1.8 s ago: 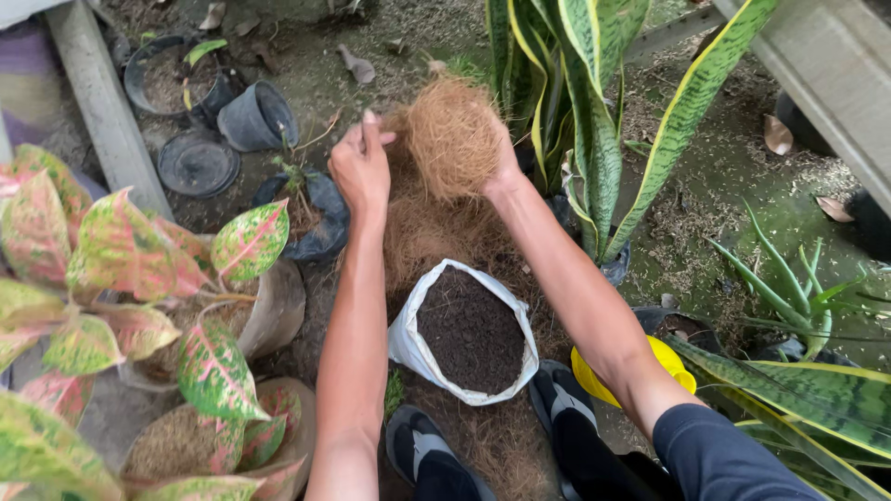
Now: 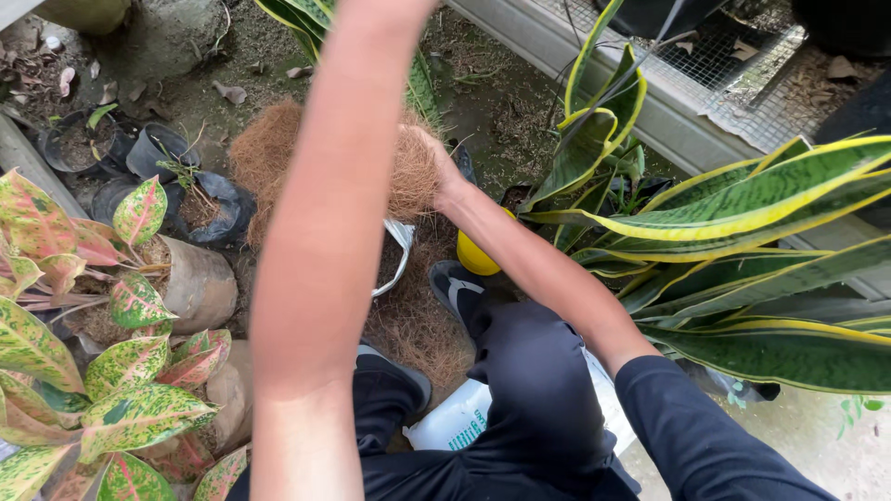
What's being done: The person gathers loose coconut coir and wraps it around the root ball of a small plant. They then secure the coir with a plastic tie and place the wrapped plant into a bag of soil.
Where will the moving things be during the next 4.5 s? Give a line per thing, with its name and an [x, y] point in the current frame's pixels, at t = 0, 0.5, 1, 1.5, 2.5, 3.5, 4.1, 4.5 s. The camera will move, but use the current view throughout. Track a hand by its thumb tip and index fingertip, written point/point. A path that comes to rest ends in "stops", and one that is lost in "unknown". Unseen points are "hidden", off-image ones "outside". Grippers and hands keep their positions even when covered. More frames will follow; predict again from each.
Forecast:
coir-wrapped root ball with small green plant: [408, 173] [384, 159] [372, 111] [364, 257] [351, 316] stops
grey plastic tie strip: hidden [176, 133] [169, 248] [389, 226] [313, 307] [322, 302] [285, 294] [261, 319]
right hand: [404, 132]/[383, 133] [399, 125]/[381, 123] [368, 60]/[337, 65] [373, 214]/[351, 215] [363, 275]/[343, 277] [362, 278]/[348, 276] [363, 278]/[349, 278] [360, 282]/[347, 284]

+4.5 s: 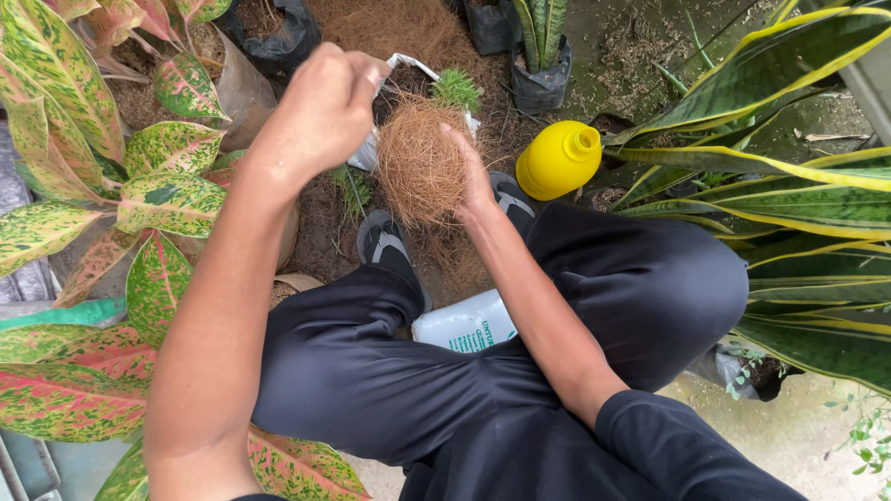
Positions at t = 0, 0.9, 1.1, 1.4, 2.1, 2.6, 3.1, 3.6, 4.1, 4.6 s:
coir-wrapped root ball with small green plant: [422, 160] [440, 177] [442, 172] [439, 162] [444, 167] [443, 144] [444, 150] [455, 145] [458, 164] [460, 181]
grey plastic tie strip: [380, 84] [449, 130] [458, 133] [471, 138] [442, 135] [423, 134] [441, 146] [451, 143] [461, 175] [468, 214]
left hand: [379, 62]/[386, 62] [467, 130]/[470, 114] [460, 136]/[463, 127] [459, 143]/[457, 139] [453, 132]/[465, 119] [362, 136]/[352, 140] [395, 162]/[393, 165] [408, 160]/[401, 163] [412, 169]/[388, 168] [390, 179]/[357, 189]
right hand: [447, 128]/[428, 128] [460, 136]/[437, 137] [467, 137]/[440, 137] [489, 125]/[447, 134] [462, 129]/[440, 133] [484, 114]/[454, 110] [486, 122]/[455, 114] [483, 140]/[451, 122] [492, 135]/[454, 121] [490, 144]/[452, 136]

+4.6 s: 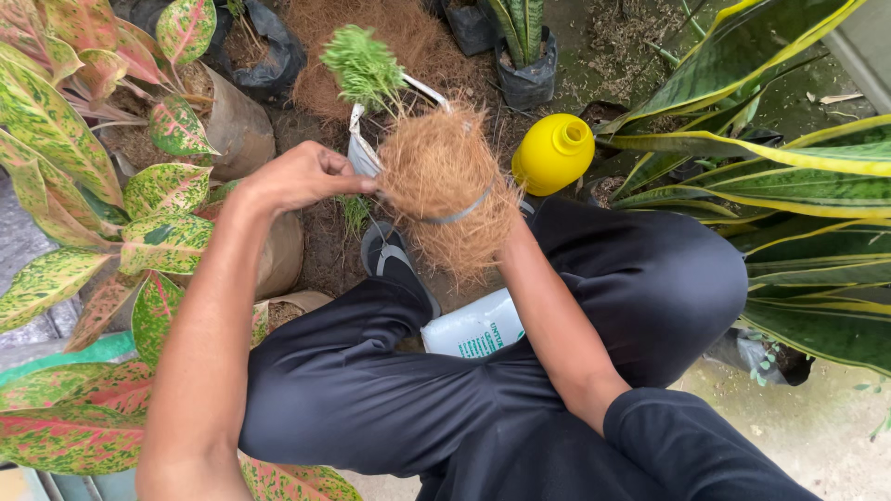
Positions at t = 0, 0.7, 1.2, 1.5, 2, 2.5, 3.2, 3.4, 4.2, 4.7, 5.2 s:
coir-wrapped root ball with small green plant: [443, 184] [410, 272] [426, 223] [419, 183] [417, 184] [434, 154] [443, 130] [444, 128] [456, 116] [438, 143] [416, 180]
grey plastic tie strip: [452, 216] [418, 271] [406, 201] [415, 185] [409, 177] [426, 147] [446, 134] [450, 132] [469, 122] [463, 138] [449, 194]
left hand: [370, 190]/[339, 203] [365, 188]/[369, 193] [372, 205]/[376, 208] [339, 185]/[355, 197] [313, 157]/[328, 166] [348, 222]/[360, 239] [391, 233]/[345, 144] [428, 199]/[372, 156] [432, 211]/[424, 238] [392, 178]/[396, 169] [341, 116]/[324, 125]
right hand: [467, 144]/[430, 140] [382, 255]/[367, 232] [400, 173]/[410, 162] [434, 140]/[430, 142] [433, 148]/[423, 154] [466, 116]/[436, 127] [493, 101]/[458, 95] [494, 100]/[465, 92] [507, 97]/[463, 90] [474, 113]/[441, 100] [453, 134]/[432, 134]

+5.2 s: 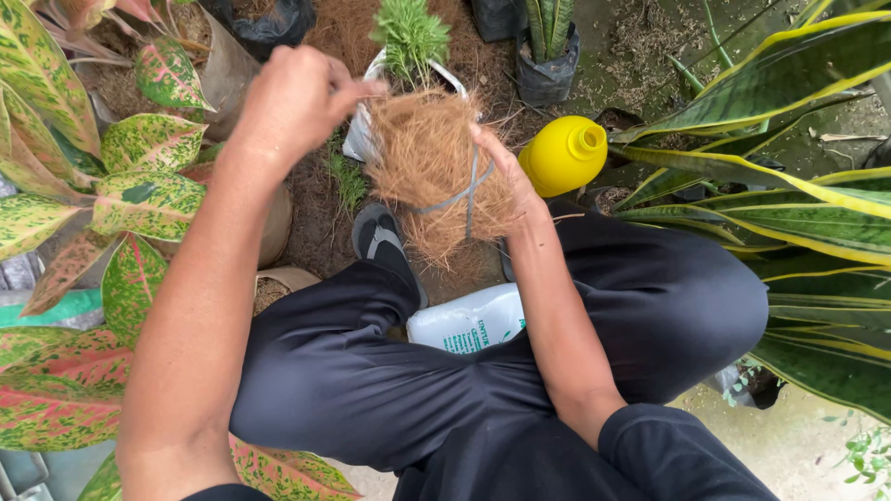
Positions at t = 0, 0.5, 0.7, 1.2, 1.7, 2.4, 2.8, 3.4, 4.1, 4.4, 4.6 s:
coir-wrapped root ball with small green plant: [434, 170] [455, 145] [462, 139] [472, 131] [445, 179] [424, 253] [427, 264] [444, 206] [454, 166] stops
grey plastic tie strip: [468, 189] [449, 163] [459, 150] [477, 137] [462, 195] [462, 253] [443, 262] [441, 208] [459, 164] [466, 164] [467, 163]
left hand: [369, 91]/[348, 98] [414, 175]/[420, 194] [453, 226]/[447, 239] [473, 231]/[474, 247] [412, 219]/[430, 194] [368, 170]/[365, 176] [344, 189]/[340, 179] [388, 173]/[388, 180] [437, 151]/[437, 160] [440, 164]/[443, 166] [442, 172]/[451, 165]
right hand: [481, 127]/[456, 124] [491, 115]/[480, 110] [508, 104]/[477, 96] [522, 105]/[482, 92] [486, 126]/[449, 122] [433, 217]/[385, 176] [411, 237]/[382, 209] [439, 156]/[429, 150] [487, 133]/[455, 140] stops

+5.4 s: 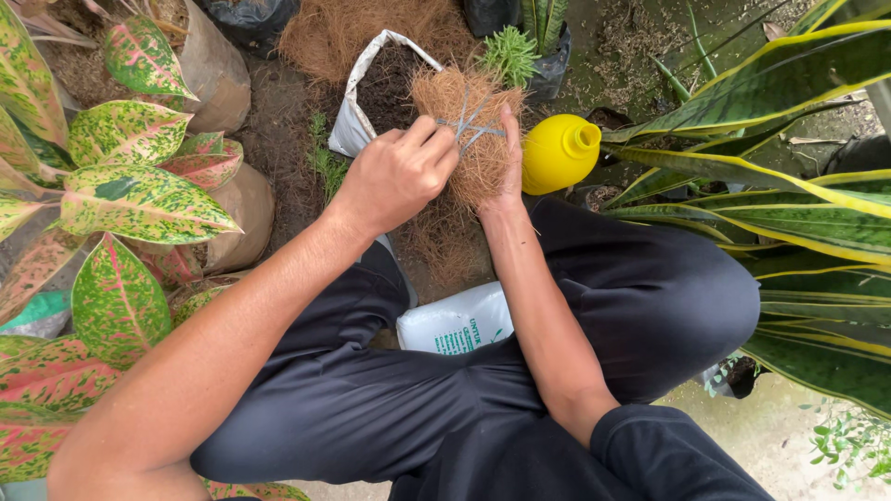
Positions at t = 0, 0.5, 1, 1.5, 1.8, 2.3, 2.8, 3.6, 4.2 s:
coir-wrapped root ball with small green plant: [468, 131] [483, 126] stops
grey plastic tie strip: [466, 129] [476, 127] [480, 122] [481, 118] [480, 118] [479, 125] stops
left hand: [437, 164]/[440, 153] [444, 156]/[451, 146] [457, 153]/[454, 147] [442, 155]/[452, 130] [451, 157]/[456, 140] [452, 151]/[452, 142] [457, 123]/[457, 111] [443, 153]/[451, 134] [449, 146]/[449, 137]
right hand: [511, 109]/[472, 98] [527, 109]/[488, 94] [537, 108]/[505, 94] [537, 108]/[501, 96] [535, 108]/[509, 95] [531, 112]/[506, 99] [527, 111]/[496, 98] [531, 109]/[493, 95] [522, 112]/[516, 101]

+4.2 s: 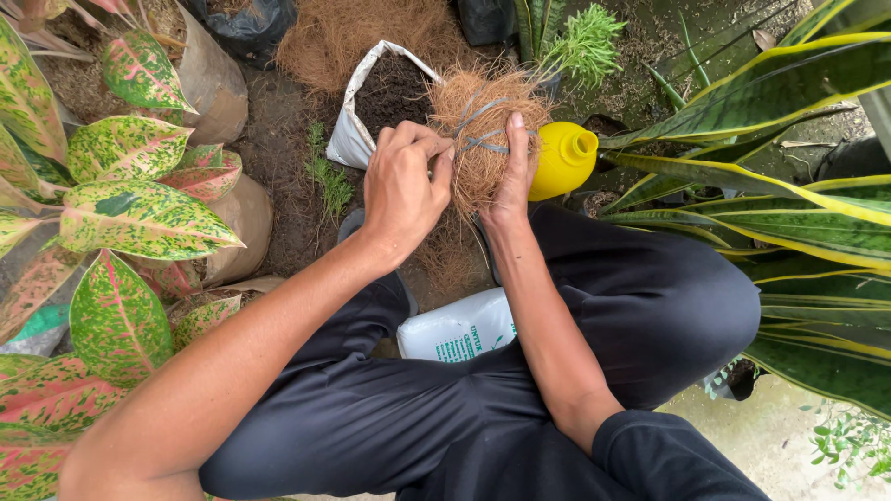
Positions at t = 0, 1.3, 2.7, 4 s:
coir-wrapped root ball with small green plant: [483, 134] [481, 133] [481, 132] [374, 163]
grey plastic tie strip: [473, 136] [470, 137] [469, 134] [381, 147]
left hand: [447, 154]/[446, 145] [448, 147]/[446, 156] [448, 147]/[448, 139] [299, 117]/[366, 119]
right hand: [518, 119]/[512, 108] [519, 119]/[516, 107] [524, 114]/[501, 103] [461, 168]/[472, 125]

